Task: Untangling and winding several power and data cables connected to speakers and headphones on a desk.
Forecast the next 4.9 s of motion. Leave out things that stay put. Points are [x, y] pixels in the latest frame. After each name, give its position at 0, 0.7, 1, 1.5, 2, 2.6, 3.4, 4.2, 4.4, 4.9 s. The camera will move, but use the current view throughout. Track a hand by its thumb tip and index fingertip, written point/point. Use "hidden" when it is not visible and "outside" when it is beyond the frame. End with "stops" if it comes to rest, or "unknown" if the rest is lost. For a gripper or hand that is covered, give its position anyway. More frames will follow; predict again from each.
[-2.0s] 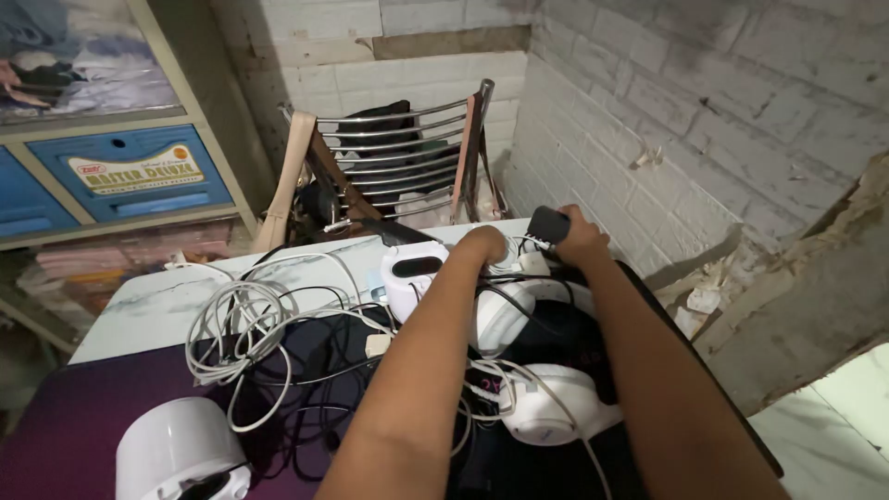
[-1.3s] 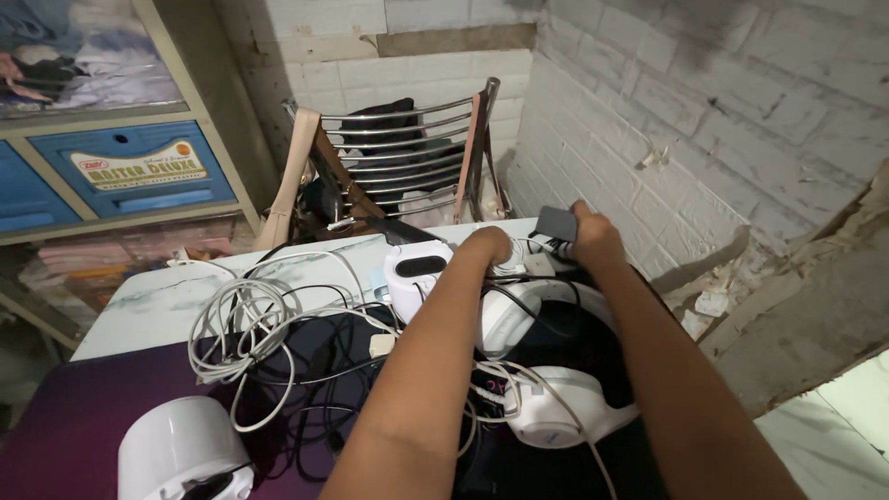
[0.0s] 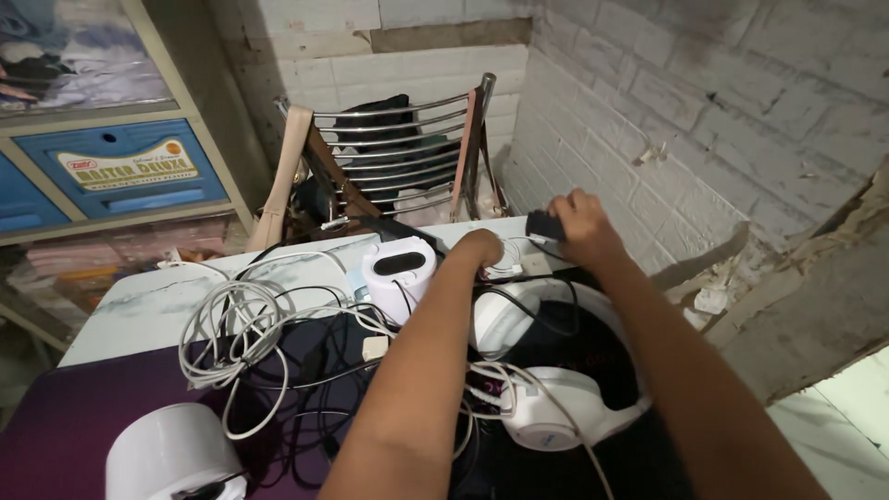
black plug adapter with coiled cord: [546, 225] [570, 176] [593, 186] [581, 215] [557, 217] [558, 203] [564, 210] [568, 206] [564, 208] [560, 212]
white charger with coiled cable: [510, 258] [510, 259] [513, 260] [526, 255] [530, 256] [528, 256] [515, 239] stops
left hand: [482, 259]/[485, 261] [486, 258]/[484, 266] [506, 260]/[504, 260] [503, 247]/[533, 237] [509, 247]/[534, 235] [516, 243]/[537, 234] [499, 233]/[506, 218] [502, 234]/[512, 224] stops
right hand: [560, 229]/[552, 209] [583, 177]/[578, 185] [610, 181]/[590, 192] [593, 210]/[579, 221] [566, 214]/[568, 226] [562, 211]/[569, 202] [561, 236]/[581, 206] [560, 221]/[590, 198] [558, 230]/[582, 204] [556, 231]/[577, 205]

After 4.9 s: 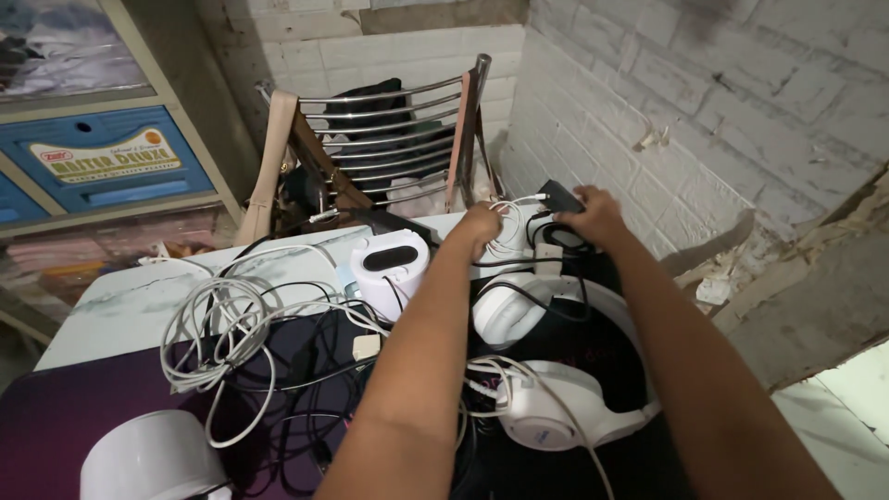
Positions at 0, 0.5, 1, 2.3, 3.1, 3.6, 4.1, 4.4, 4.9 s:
black plug adapter with coiled cord: [560, 199] [559, 196] [559, 194] [582, 189] [557, 194] [583, 197] stops
white charger with coiled cable: [508, 225] [512, 218] [506, 222] [508, 225] [510, 224] [519, 204] [527, 178] [520, 178] [537, 195]
left hand: [500, 224]/[509, 214] [501, 215]/[510, 209] [492, 223]/[498, 218] [495, 227]/[501, 215] [497, 228]/[504, 222] [516, 177]/[512, 165] [519, 182]/[512, 200] [504, 166]/[504, 169] [524, 192]/[524, 200]
right hand: [556, 218]/[577, 191] [519, 216]/[519, 193] [566, 211]/[579, 192] [578, 204]/[598, 193] [542, 203]/[557, 167] [526, 186]/[520, 192] [550, 159]/[540, 164] [541, 169]/[534, 176] [552, 203]/[561, 196]

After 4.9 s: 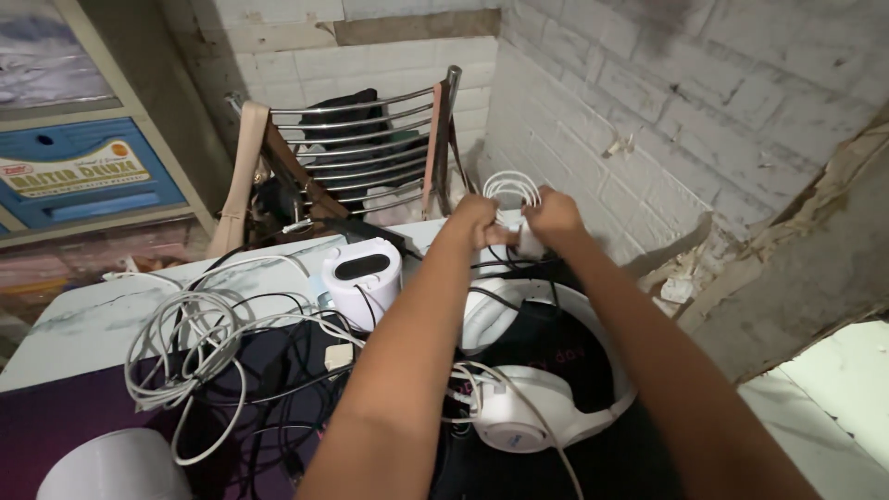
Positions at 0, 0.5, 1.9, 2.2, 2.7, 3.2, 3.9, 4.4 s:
white charger with coiled cable: [511, 200] [511, 228] [499, 229] [495, 229] [490, 221] stops
left hand: [499, 198]/[499, 205] [500, 220]/[497, 221] [475, 224]/[477, 227] [467, 223]/[472, 223] [466, 230]/[469, 229] [474, 224]/[472, 227] [477, 216]/[487, 217] [476, 221]/[488, 224]
right hand: [526, 207]/[534, 201] [532, 224]/[540, 216] [524, 226]/[513, 227] [495, 248]/[507, 232] [496, 242]/[497, 227] [500, 220]/[510, 214] [512, 216]/[509, 203] [515, 212]/[515, 202]

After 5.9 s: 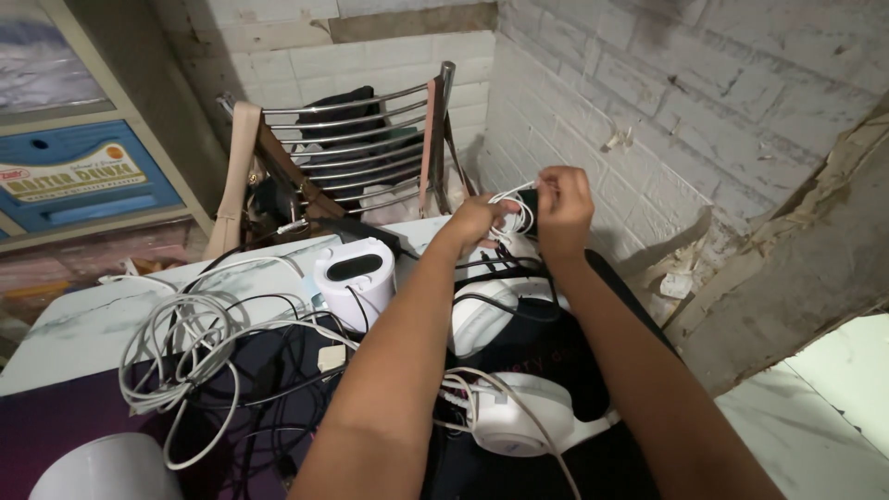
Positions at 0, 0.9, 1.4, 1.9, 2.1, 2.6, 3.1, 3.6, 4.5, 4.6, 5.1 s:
left hand: [510, 205]/[515, 209] [491, 220]/[508, 211] [499, 212]/[508, 218] [495, 213]/[507, 210] [500, 215]/[502, 203] [499, 219]/[504, 205] [495, 214]/[502, 207] [480, 207]/[493, 206] [492, 216]/[489, 215] [490, 220]/[488, 215] [486, 225]/[477, 204]
right hand: [542, 181]/[545, 174] [534, 192]/[533, 192] [530, 195]/[521, 188] [510, 217]/[509, 194] [516, 216]/[514, 187] [520, 215]/[531, 187] [515, 216]/[499, 201] [515, 196]/[516, 191] [534, 205]/[538, 197] [528, 213]/[530, 207] [537, 209]/[540, 196]

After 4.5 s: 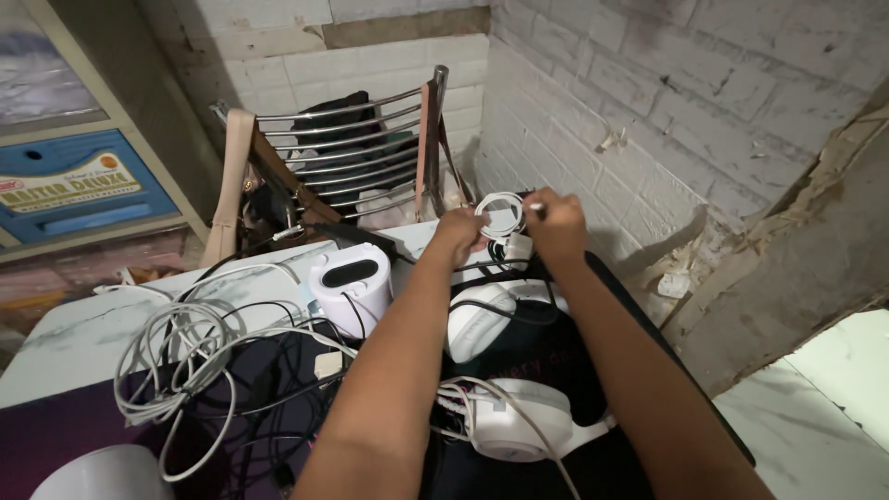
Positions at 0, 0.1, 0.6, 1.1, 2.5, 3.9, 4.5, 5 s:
black plug adapter with coiled cord: [525, 200] [525, 200] [525, 200] [530, 209] [514, 206] [502, 220] stops
white charger with coiled cable: [500, 219] [499, 220] [498, 221] [497, 225] [492, 229] [498, 245] stops
white speaker with black oval panel: [101, 476] [101, 476] [101, 476] [101, 476] [101, 476] [145, 497] outside outside
thin black speaker cable: [268, 432] [268, 432] [268, 432] [268, 432] [268, 432] [286, 408] [263, 413] [301, 393]
left hand: [489, 219]/[486, 218] [487, 223]/[485, 218] [483, 228]/[473, 207] [473, 218]/[479, 218] [484, 230]/[490, 219] outside/[105, 414] outside [79, 499]/outside
right hand: [530, 207]/[534, 200] [525, 216]/[526, 209] [534, 211]/[536, 198] [540, 218]/[550, 204] [526, 217]/[534, 196] [189, 478]/[209, 459] [198, 483]/[194, 467] [324, 354]/[330, 344]

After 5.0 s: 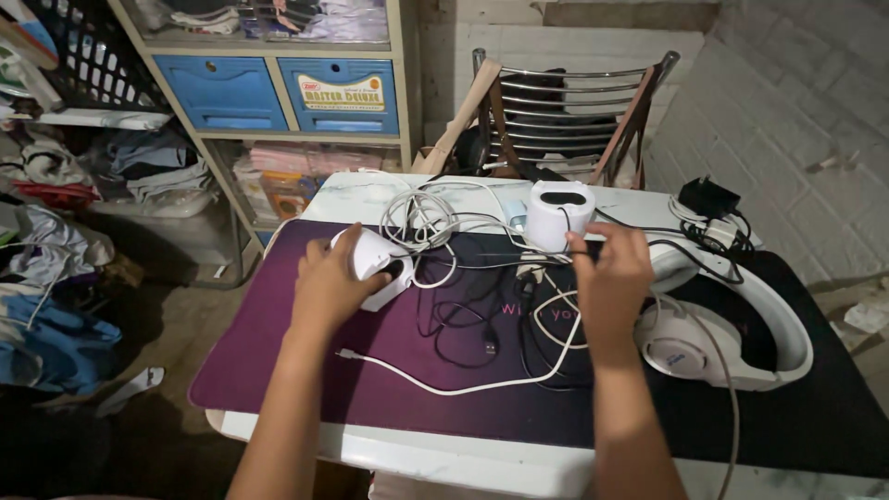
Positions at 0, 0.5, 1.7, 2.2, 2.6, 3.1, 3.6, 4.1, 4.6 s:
white speaker with black oval panel: [375, 264] [377, 267] [389, 251] stops
white speaker with black oval panel: [560, 215] [560, 215] [558, 101] [548, 33] [558, 53] [572, 189] [574, 208] [566, 209] [566, 209]
thin black speaker cable: [493, 285] [519, 284] [534, 273] [531, 274] [533, 276] [541, 271] [543, 272] [528, 275] [527, 274]
long white USB cable: [472, 389] [481, 387] [531, 366] [529, 367] [531, 367] [548, 357] [551, 354] [528, 362] [526, 364]
black inline power brick: [543, 175] [543, 175] [572, 181] [574, 167] stops
left hand: [386, 282]/[354, 225] [386, 290]/[355, 226] [569, 125]/[528, 58] [552, 16]/[504, 0] [552, 42]/[538, 44] [583, 198]/[553, 143] [575, 222]/[566, 172] [531, 210]/[531, 207] [516, 223]/[515, 209]
right hand: [574, 237]/[583, 230] [582, 235]/[589, 227] [605, 244]/[604, 232] [614, 244]/[611, 232] [613, 244]/[609, 230] [598, 249]/[600, 231] stops

